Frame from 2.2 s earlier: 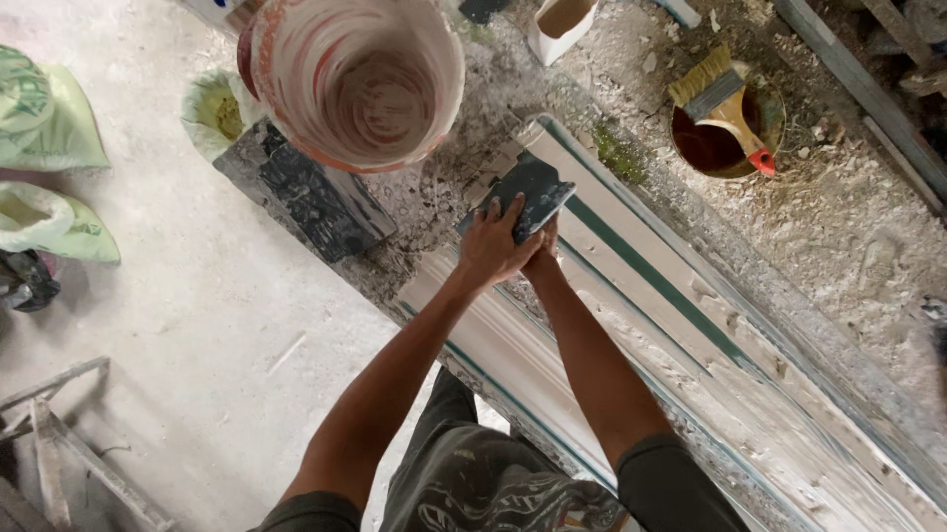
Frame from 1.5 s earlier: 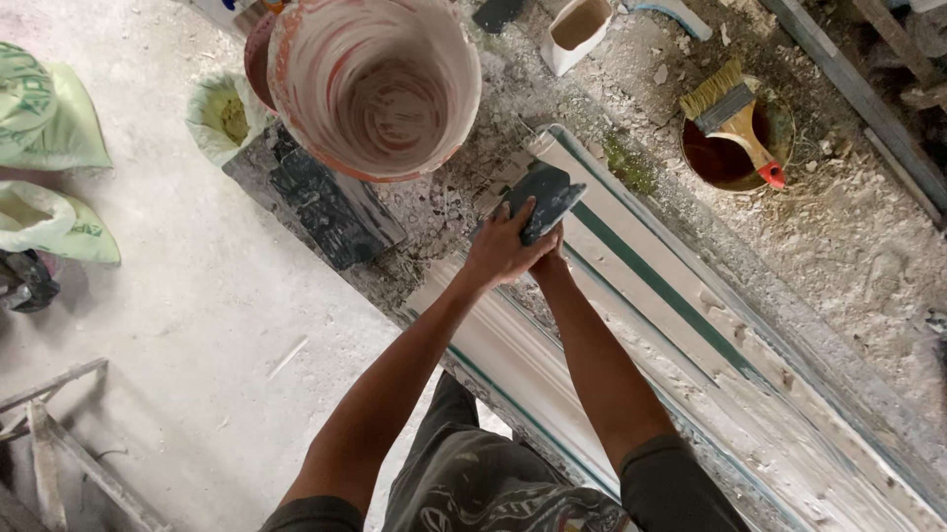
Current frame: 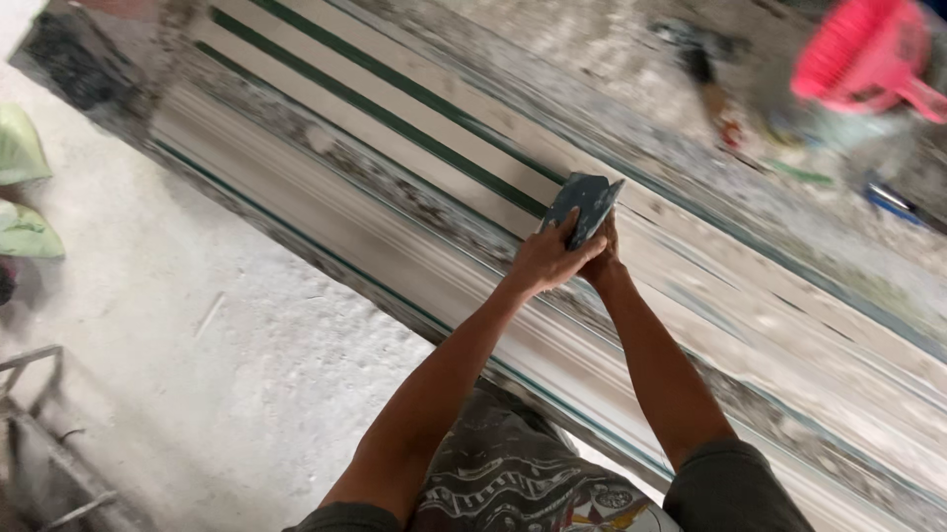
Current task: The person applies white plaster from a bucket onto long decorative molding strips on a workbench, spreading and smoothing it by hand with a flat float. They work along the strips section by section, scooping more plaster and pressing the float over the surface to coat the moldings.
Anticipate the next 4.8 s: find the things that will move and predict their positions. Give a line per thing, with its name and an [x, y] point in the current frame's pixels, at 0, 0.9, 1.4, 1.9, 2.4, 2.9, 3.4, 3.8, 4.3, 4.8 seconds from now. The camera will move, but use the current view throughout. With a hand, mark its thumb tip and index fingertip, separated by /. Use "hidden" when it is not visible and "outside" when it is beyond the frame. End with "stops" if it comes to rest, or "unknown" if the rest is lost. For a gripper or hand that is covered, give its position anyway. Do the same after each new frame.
dark blue-gray flat plaster scraper: [583, 208] [910, 391] outside outside outside outside outside [751, 482] [499, 382] [321, 227]
left hand: [602, 242]/[573, 211] outside/[901, 392] outside outside outside outside outside [751, 519]/[738, 500] [503, 420]/[502, 402] [307, 256]/[323, 245]
right hand: [546, 244]/[550, 203] [845, 421]/[859, 366] outside outside outside outside outside [824, 333]/[870, 285] [570, 182]/[615, 140] [380, 68]/[430, 35]

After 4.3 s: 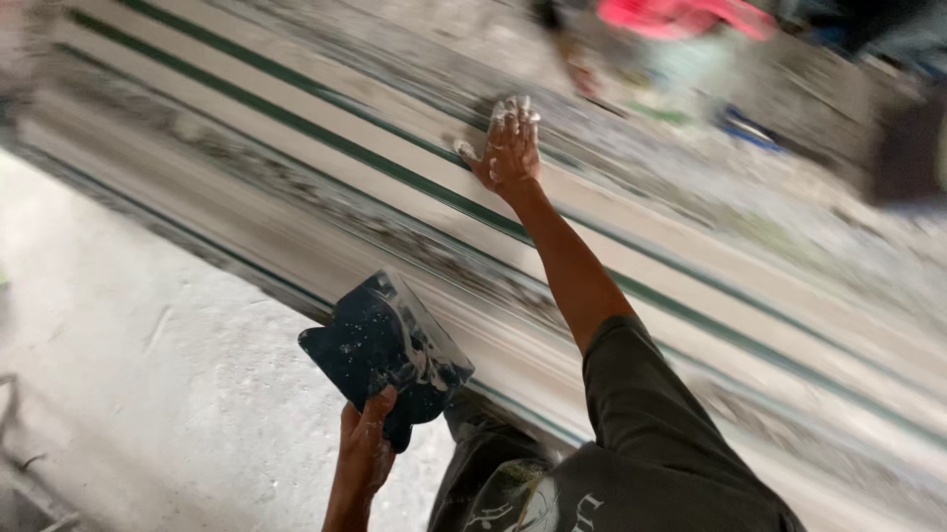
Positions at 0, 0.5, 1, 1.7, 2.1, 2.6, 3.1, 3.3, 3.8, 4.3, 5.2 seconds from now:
dark blue-gray flat plaster scraper: [386, 355] [194, 215] outside outside [311, 47] [499, 133] [697, 217] [786, 259] outside outside [916, 476]
left hand: [387, 391]/[394, 375] [176, 244]/[202, 234] [154, 35]/[142, 0] [185, 2]/[210, 6] [296, 49]/[317, 60] [510, 148]/[493, 138] [746, 245]/[689, 224] [861, 300]/[785, 275] outside outside [914, 507]/[897, 488]
right hand: [456, 150]/[499, 105] [255, 54]/[306, 17] [190, 28]/[188, 6] [193, 31]/[193, 2] [301, 87]/[302, 50] [475, 174]/[476, 149] [650, 254]/[648, 225] [732, 292]/[734, 260] [920, 406]/[926, 363] outside outside

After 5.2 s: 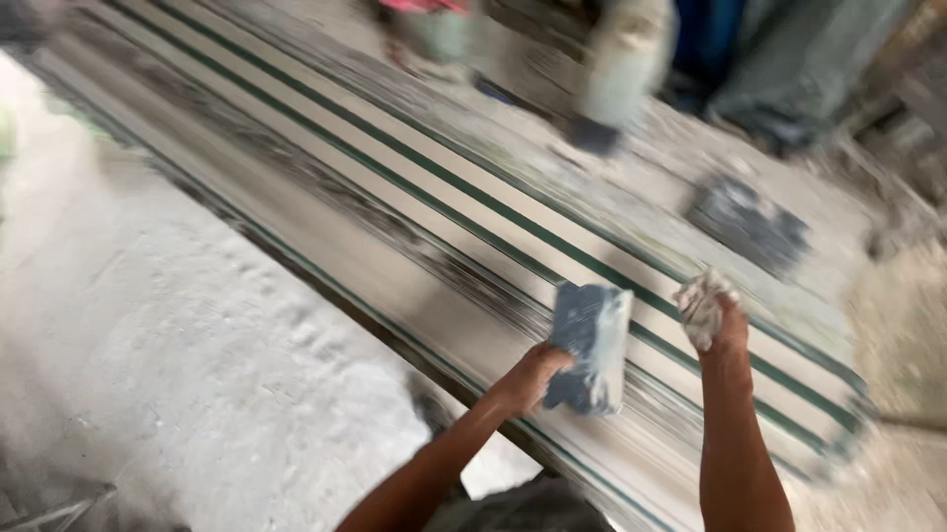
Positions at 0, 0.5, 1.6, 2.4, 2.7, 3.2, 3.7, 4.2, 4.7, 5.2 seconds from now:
dark blue-gray flat plaster scraper: [589, 347] [267, 262] [172, 109] outside outside outside outside [100, 16] outside [212, 34]
left hand: [579, 366]/[583, 364] [246, 279]/[264, 276] [138, 123]/[151, 121] outside outside outside outside/[100, 4] [101, 30]/[107, 11] [160, 11]/outside [201, 33]/[211, 28]
right hand: [722, 279]/[706, 281] [422, 112]/[404, 125] [232, 52]/[257, 32] outside outside [341, 70]/[360, 89] [238, 70]/[281, 70] [197, 46]/[216, 38] outside [235, 25]/[219, 25]

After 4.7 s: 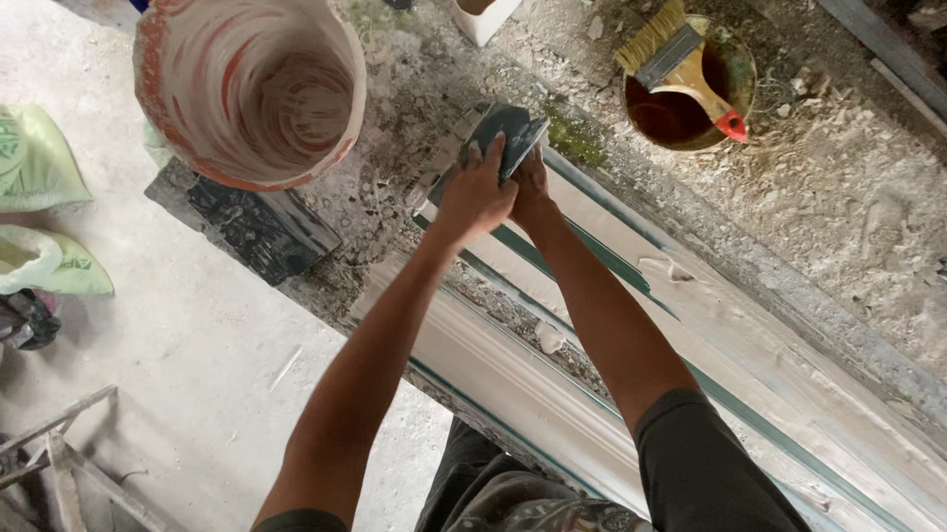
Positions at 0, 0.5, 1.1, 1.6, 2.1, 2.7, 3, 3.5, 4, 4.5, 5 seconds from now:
dark blue-gray flat plaster scraper: [497, 145] [595, 225] [819, 397] outside [873, 454] [766, 301] [574, 241] [470, 234] [514, 204] [517, 134] [593, 195]
left hand: [511, 182]/[495, 126] [624, 266]/[589, 210] [878, 465]/[822, 394] outside/[938, 518] [861, 452]/[843, 440] [738, 319]/[720, 291] [547, 268]/[538, 240] [446, 258]/[441, 281] [500, 263]/[498, 221] [525, 177]/[494, 121] [613, 233]/[572, 184]
right hand: [466, 139]/[459, 108] [627, 206]/[585, 189] [832, 390]/[800, 366] [921, 519]/outside outside [838, 416]/[770, 419] [740, 237]/[725, 236] [582, 219]/[617, 191] [731, 316]/[755, 300] [478, 157]/[475, 122] [551, 218]/[552, 185]

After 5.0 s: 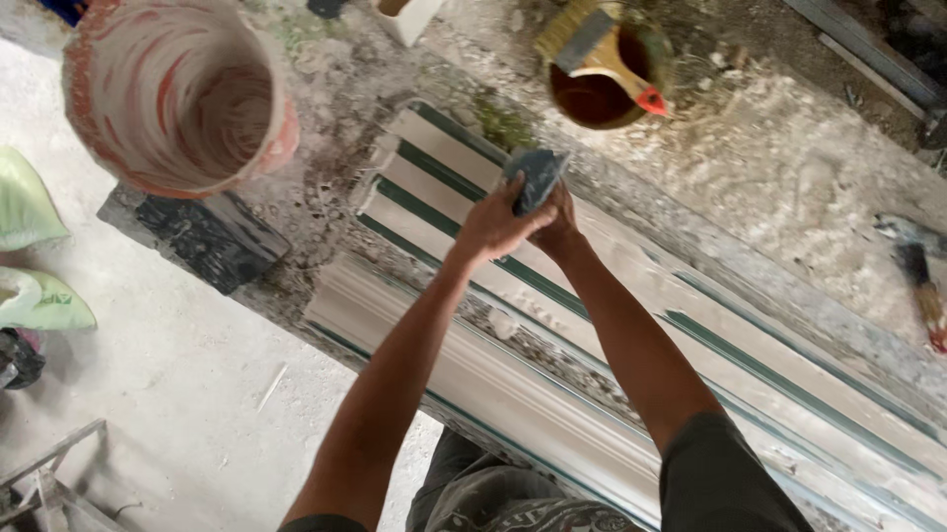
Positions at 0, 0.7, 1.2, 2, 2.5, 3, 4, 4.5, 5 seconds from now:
dark blue-gray flat plaster scraper: [534, 180] [784, 335] outside outside outside outside outside [622, 472] [482, 322]
left hand: [554, 214]/[517, 172] [837, 384]/[759, 323] outside outside outside outside outside [609, 493]/[602, 484] [465, 353]/[454, 332]
right hand: [497, 206]/[495, 174] [737, 360]/[737, 326] [895, 442]/[891, 422] outside outside outside [857, 440]/[856, 441] [762, 401]/[805, 374] [547, 317]/[528, 268]

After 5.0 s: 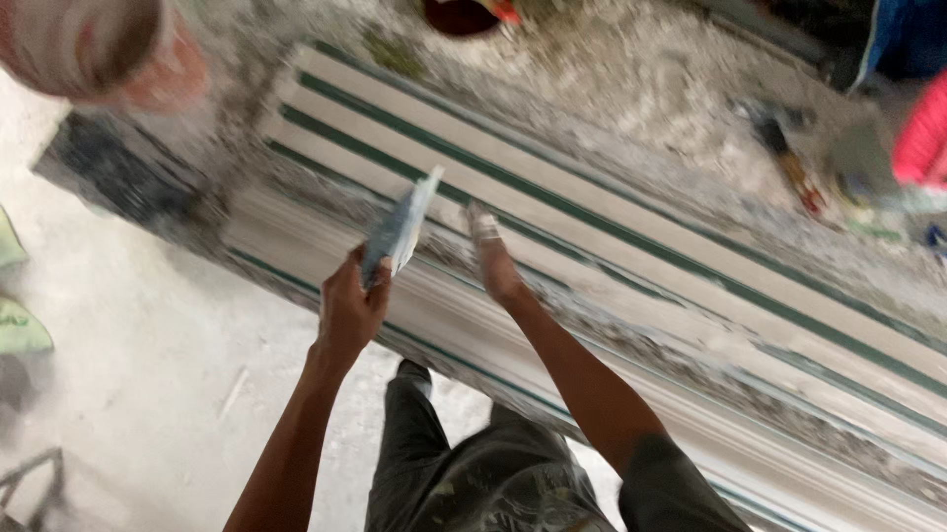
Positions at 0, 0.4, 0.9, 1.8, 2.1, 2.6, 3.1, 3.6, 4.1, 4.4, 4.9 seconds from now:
dark blue-gray flat plaster scraper: [401, 229] [392, 198] [393, 139] [432, 107] [458, 114] [416, 124] [444, 237] [442, 260] [402, 200] [381, 239] [430, 271]
left hand: [386, 256]/[378, 242] [384, 208]/[383, 204] [357, 140]/[363, 127] [408, 132]/[413, 130] [437, 144]/[438, 137] [387, 127]/[392, 118] [434, 274]/[452, 259] [422, 299]/[450, 281] [361, 227]/[375, 214] [346, 260]/[351, 252] [415, 304]/[429, 283]
right hand: [466, 227]/[453, 200] [450, 154]/[438, 114] [495, 57]/[474, 11] [613, 40]/[521, 64] [539, 40]/[498, 10] [532, 140]/[513, 103] [453, 285]/[469, 240] [456, 307]/[465, 274] [498, 280]/[502, 267] [465, 286]/[464, 278] [438, 307]/[443, 277]

